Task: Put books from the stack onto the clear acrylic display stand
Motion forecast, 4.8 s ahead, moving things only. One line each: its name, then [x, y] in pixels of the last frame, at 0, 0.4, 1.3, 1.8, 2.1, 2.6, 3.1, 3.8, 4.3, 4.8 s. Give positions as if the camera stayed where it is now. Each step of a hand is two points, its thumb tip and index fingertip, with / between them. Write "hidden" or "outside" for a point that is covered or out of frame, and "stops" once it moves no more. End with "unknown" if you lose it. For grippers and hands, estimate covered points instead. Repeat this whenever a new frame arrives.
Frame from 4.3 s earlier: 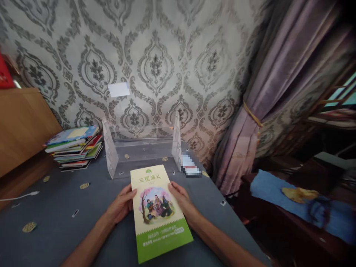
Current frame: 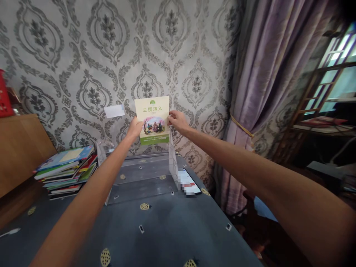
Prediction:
blue Andersen fairy tales book: [67, 157] [67, 157] [67, 157] [67, 157] [67, 157] [67, 157] [67, 157] [60, 159] [55, 171] [55, 197]
right hand: [168, 119]/[164, 116] [168, 118]/[163, 116] [169, 120]/[168, 120] [167, 121]/[165, 122] [168, 122]/[167, 123] [172, 127]/[169, 127] [146, 218]/[143, 217] [138, 230]/[137, 232] [137, 231]/[137, 233] [137, 234]/[137, 234]

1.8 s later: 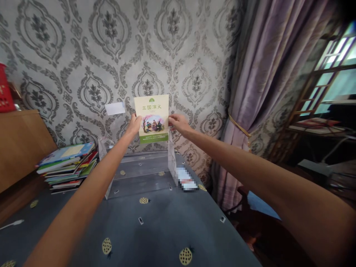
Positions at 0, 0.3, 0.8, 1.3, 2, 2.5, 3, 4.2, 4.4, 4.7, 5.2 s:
blue Andersen fairy tales book: [68, 153] [68, 153] [68, 153] [68, 153] [62, 155] [57, 166] [57, 191] [79, 248] [94, 256] outside outside
left hand: [142, 116]/[141, 114] [144, 117]/[143, 115] [140, 121]/[136, 116] [84, 150]/[84, 144] [78, 153]/[77, 152] [64, 182]/[67, 172] [63, 215]/[68, 202] [62, 231]/[63, 218] [76, 235]/[77, 219] [96, 237]/[99, 217] [138, 230]/[140, 210]
right hand: [168, 119]/[166, 120] [168, 120]/[167, 120] [172, 125]/[169, 124] [146, 209]/[143, 209] [139, 220]/[137, 224] [138, 221]/[137, 224] [137, 224]/[137, 225] [138, 226]/[136, 227] [139, 227]/[135, 229] [136, 247]/[130, 247] [149, 225]/[145, 225]

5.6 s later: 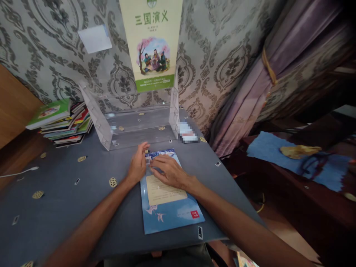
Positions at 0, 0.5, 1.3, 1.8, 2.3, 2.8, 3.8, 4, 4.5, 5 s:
blue Andersen fairy tales book: [166, 190] [167, 185] [167, 189] [165, 186] [165, 187] [165, 187] [166, 187] [165, 187] [163, 178] [164, 175]
left hand: [144, 153]/[148, 143] [141, 157]/[148, 150] [147, 161]/[153, 156] [140, 164]/[145, 154] [143, 163]/[147, 154] [167, 157]/[175, 151] [190, 226]/[207, 218] [192, 229]/[207, 218] [187, 210]/[201, 201] [185, 201]/[196, 194]
right hand: [152, 169]/[148, 169] [162, 156]/[158, 156] [164, 154]/[164, 157] [167, 158]/[162, 157] [175, 145]/[170, 141] [176, 140]/[172, 139] [174, 139]/[171, 145] [174, 140]/[171, 145] [174, 145]/[168, 146] [173, 149]/[167, 148]

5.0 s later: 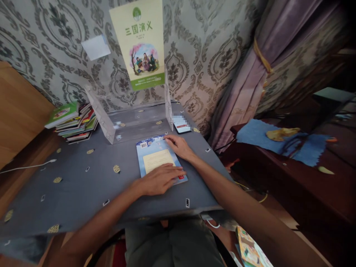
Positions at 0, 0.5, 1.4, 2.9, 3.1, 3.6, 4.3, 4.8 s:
blue Andersen fairy tales book: [159, 160] [157, 164] [149, 164] [147, 164] [148, 163] [149, 164] [145, 157] [148, 161]
left hand: [175, 179]/[185, 174] [163, 166]/[171, 160] [162, 156]/[167, 152] [171, 173]/[173, 160] [172, 190]/[176, 175] [161, 186]/[158, 165] [150, 168]/[148, 170] [131, 163]/[133, 174]
right hand: [167, 139]/[163, 138] [155, 141]/[152, 140] [156, 147]/[152, 143] [173, 155]/[165, 147] [171, 156]/[165, 149] [170, 160]/[165, 151] [170, 165]/[166, 155] [167, 162]/[164, 155]

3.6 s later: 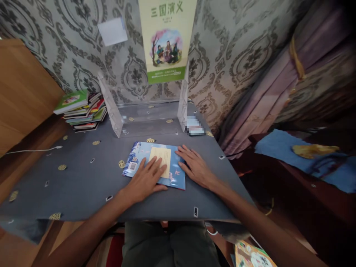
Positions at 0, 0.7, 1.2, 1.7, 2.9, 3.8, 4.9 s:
blue Andersen fairy tales book: [156, 163] [153, 156] [158, 162] [146, 152] [158, 162] stops
left hand: [167, 189]/[165, 166] [158, 169]/[155, 171] [141, 163]/[141, 174] [113, 137]/[126, 144] [140, 147]/[144, 143] [140, 146]/[144, 143] [144, 146]/[149, 143]
right hand: [179, 162]/[174, 152] [180, 168]/[175, 157] [177, 164]/[173, 156] [164, 161]/[159, 158] [173, 153]/[171, 149] [171, 142]/[164, 137] [171, 141]/[164, 136]

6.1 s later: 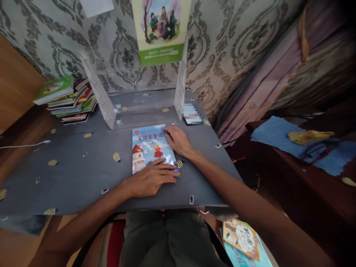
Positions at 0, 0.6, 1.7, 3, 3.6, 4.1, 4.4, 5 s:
blue Andersen fairy tales book: [153, 151] [148, 168] [145, 155] [145, 153] [144, 154] [149, 156] [148, 153] [145, 151]
left hand: [162, 179]/[177, 185] [172, 160]/[182, 159] [164, 182]/[166, 160] [163, 179]/[181, 178] [165, 181]/[181, 177] [131, 154]/[134, 144] [128, 152]/[129, 143] [124, 146]/[129, 140]
right hand: [166, 134]/[160, 128] [134, 139]/[127, 139] [177, 140]/[172, 134] [173, 138]/[166, 135] [171, 144]/[164, 140] [168, 151]/[162, 144] [167, 147]/[161, 140] [136, 163]/[127, 158]

